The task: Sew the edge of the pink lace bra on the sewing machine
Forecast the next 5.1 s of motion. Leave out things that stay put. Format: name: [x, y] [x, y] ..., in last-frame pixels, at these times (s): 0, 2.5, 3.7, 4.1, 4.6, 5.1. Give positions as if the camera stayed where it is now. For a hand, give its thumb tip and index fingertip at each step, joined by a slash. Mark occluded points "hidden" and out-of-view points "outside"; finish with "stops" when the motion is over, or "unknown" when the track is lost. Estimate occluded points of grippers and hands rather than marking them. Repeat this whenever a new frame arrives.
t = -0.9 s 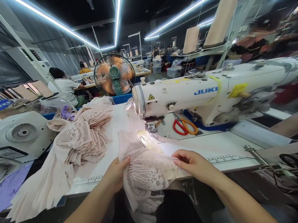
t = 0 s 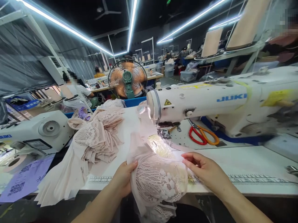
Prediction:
pink lace bra: [154, 177] [131, 155] [145, 162] [147, 159] [147, 159] [147, 156]
left hand: [140, 162]/[142, 160] [103, 128]/[100, 123] [163, 157]/[160, 144] [164, 152]/[160, 141] [164, 150]/[161, 138] [162, 147]/[160, 141]
right hand: [182, 160]/[180, 157] [163, 155]/[156, 152] [171, 175]/[166, 164] [172, 168]/[169, 159] [173, 166]/[167, 157] [171, 163]/[166, 155]

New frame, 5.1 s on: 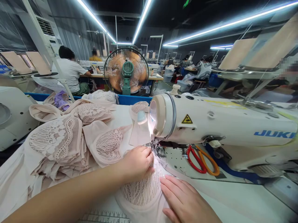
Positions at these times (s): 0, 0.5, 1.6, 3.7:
pink lace bra: [133, 181] [134, 167] [138, 156] [140, 140]
left hand: [154, 169]/[153, 159] [159, 210]/[156, 174] [137, 176]/[138, 149] [151, 199]/[157, 177]
right hand: [166, 206]/[160, 186] [165, 198]/[160, 182] [159, 180]/[155, 165] [176, 203]/[166, 195]

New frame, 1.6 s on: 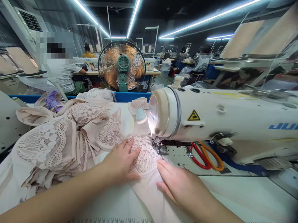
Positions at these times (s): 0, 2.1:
pink lace bra: [139, 156] [140, 139]
left hand: [139, 179]/[139, 148] [155, 202]/[160, 178]
right hand: [162, 181]/[157, 164] [181, 204]/[170, 196]

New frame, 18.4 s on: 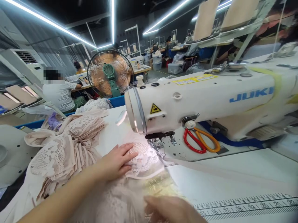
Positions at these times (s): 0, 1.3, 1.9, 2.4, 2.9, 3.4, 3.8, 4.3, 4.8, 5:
pink lace bra: [133, 173] [126, 176] [125, 171] [124, 167] [125, 171] [134, 175] [137, 174] [138, 172] [137, 163] [137, 163]
left hand: [129, 167]/[138, 155] [150, 169]/[155, 169] [143, 153]/[149, 152] [140, 145]/[144, 145] [139, 157]/[136, 160] [136, 160]/[139, 158] [143, 156]/[143, 155] [143, 156]/[144, 155] [142, 147]/[142, 147] [138, 147]/[142, 145]

